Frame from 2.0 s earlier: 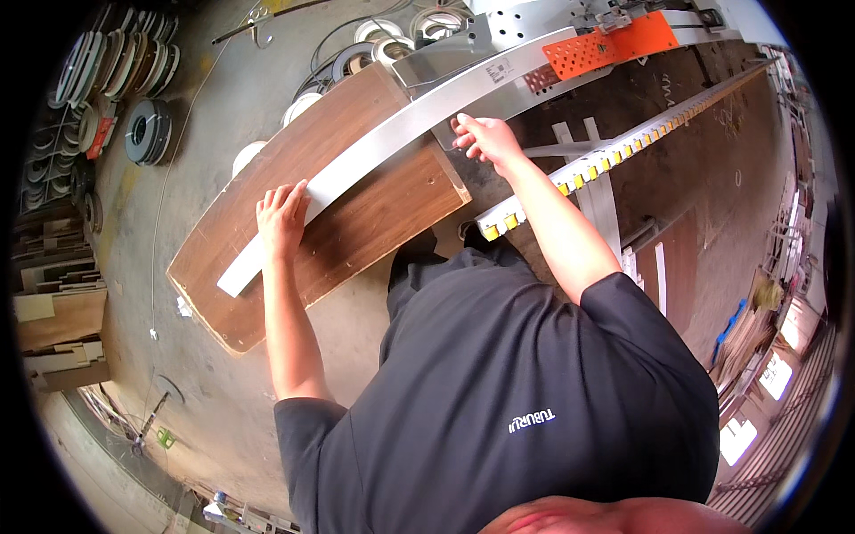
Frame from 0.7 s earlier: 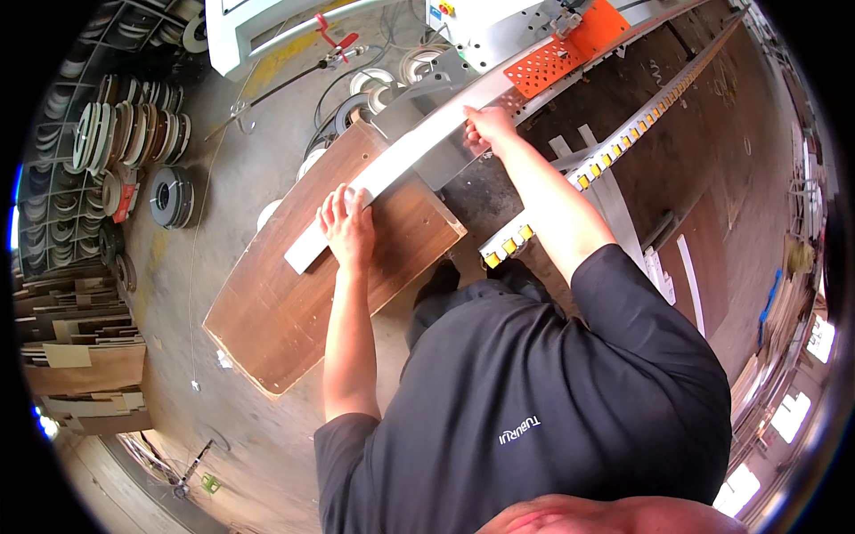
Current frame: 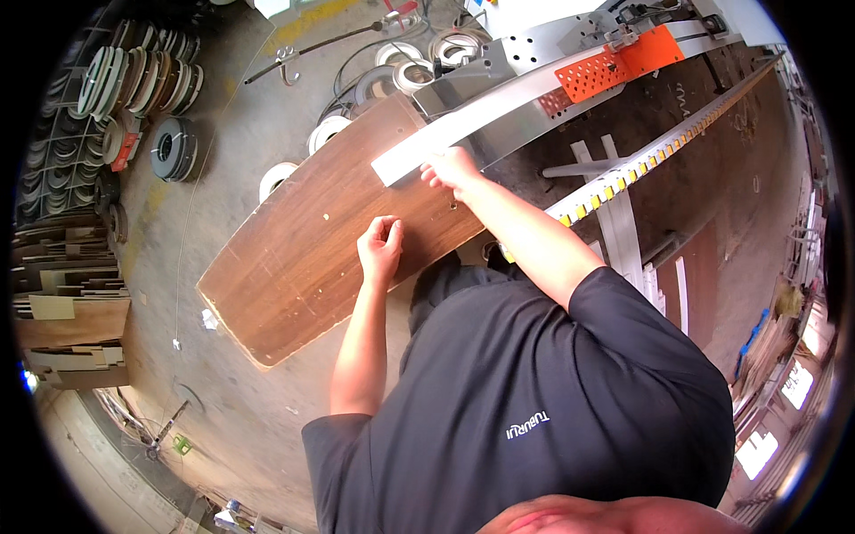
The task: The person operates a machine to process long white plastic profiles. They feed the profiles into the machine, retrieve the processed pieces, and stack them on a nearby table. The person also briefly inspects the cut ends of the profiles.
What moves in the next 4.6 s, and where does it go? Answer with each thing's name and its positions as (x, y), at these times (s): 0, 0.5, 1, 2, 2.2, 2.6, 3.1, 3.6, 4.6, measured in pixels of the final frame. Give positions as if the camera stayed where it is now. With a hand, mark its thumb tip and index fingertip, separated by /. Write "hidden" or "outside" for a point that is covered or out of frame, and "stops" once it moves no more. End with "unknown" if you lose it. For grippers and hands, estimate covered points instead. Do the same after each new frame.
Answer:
long white strip: (514, 93) (548, 82) (534, 85) hidden hidden hidden hidden hidden hidden
left hand: (399, 221)/(399, 222) (399, 222)/(398, 224) (401, 218)/(396, 219) (515, 230)/(537, 224) (513, 224)/(534, 214) (542, 228)/(556, 219) (573, 274)/(574, 270) (604, 280)/(601, 274) (653, 303)/(662, 298)
right hand: (424, 153)/(423, 166) (483, 111)/(484, 133) (551, 199)/(540, 206) (500, 362)/(490, 361) (513, 342)/(507, 338) (556, 371)/(551, 371) (602, 419)/(583, 424) (586, 418)/(570, 423) (572, 431)/(562, 434)

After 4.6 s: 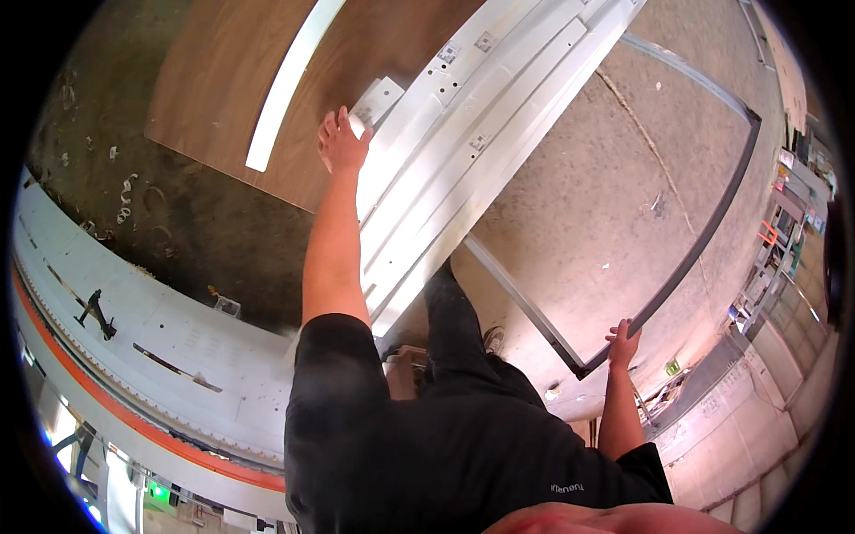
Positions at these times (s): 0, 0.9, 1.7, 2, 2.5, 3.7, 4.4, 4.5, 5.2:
short white drilled panel: (377, 104) (430, 349) (508, 524) (490, 530) (448, 532) outside outside outside (418, 521)
short white drilled panel: hidden (383, 331) (487, 533) outside outside outside (437, 532) stops
left hand: (364, 132)/(340, 111) (406, 381)/(463, 337) (487, 532)/(523, 511) outside/(501, 520) outside/(458, 525) (443, 532)/(436, 531) (440, 533)/(434, 525) stops
right hand: (625, 319)/(628, 317) (623, 296)/(647, 289) (514, 529)/(503, 520) outside/(483, 525) (455, 531)/(440, 526) outside/(428, 529) (446, 532)/(433, 526) (445, 530)/(433, 524) (432, 526)/outside

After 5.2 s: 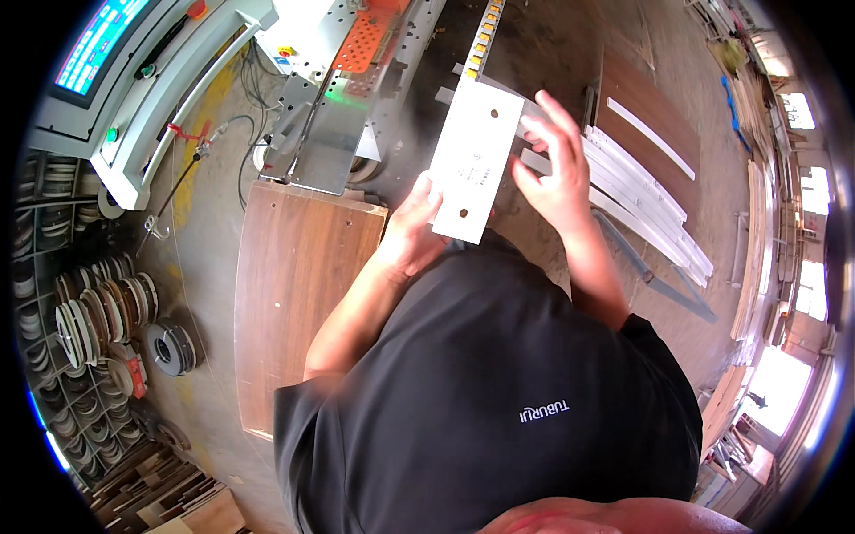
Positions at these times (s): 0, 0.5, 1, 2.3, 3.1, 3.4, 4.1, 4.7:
short white drilled panel: (464, 138) (420, 158) (349, 109) hidden hidden hidden hidden hidden
short white drilled panel: (477, 162) (382, 166) (318, 226) (318, 227) (356, 165) (359, 165) (362, 158) (356, 128)
left hand: (440, 190)/(459, 166) (372, 201)/(380, 187) (328, 247)/(326, 240) (329, 249)/(323, 242) (374, 218)/(357, 185) (367, 224)/(358, 188) (328, 230)/(333, 206) (345, 234)/(342, 225)
right hand: (518, 158)/(529, 121) (441, 150)/(434, 138) (362, 120)/(368, 116) (412, 17)/(382, 33) (377, 141)/(360, 130) (384, 144)/(369, 144) (379, 136)/(370, 130) (373, 132)/(371, 133)

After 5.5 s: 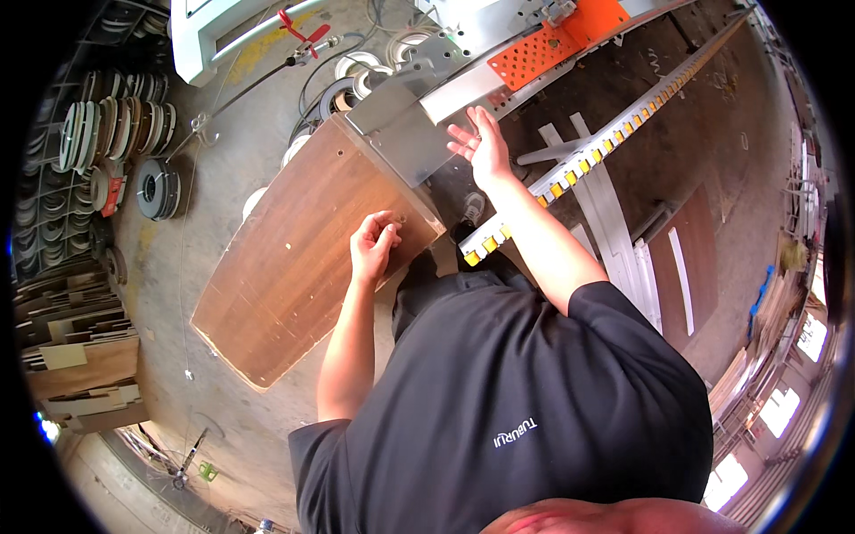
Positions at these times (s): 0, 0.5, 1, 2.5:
left hand: (392, 225)/(392, 214) (387, 227)/(387, 217) (384, 230)/(383, 221) (487, 224)/(482, 223)
right hand: (481, 111)/(477, 109) (480, 114)/(461, 106) (564, 73)/(525, 58) (472, 362)/(471, 355)

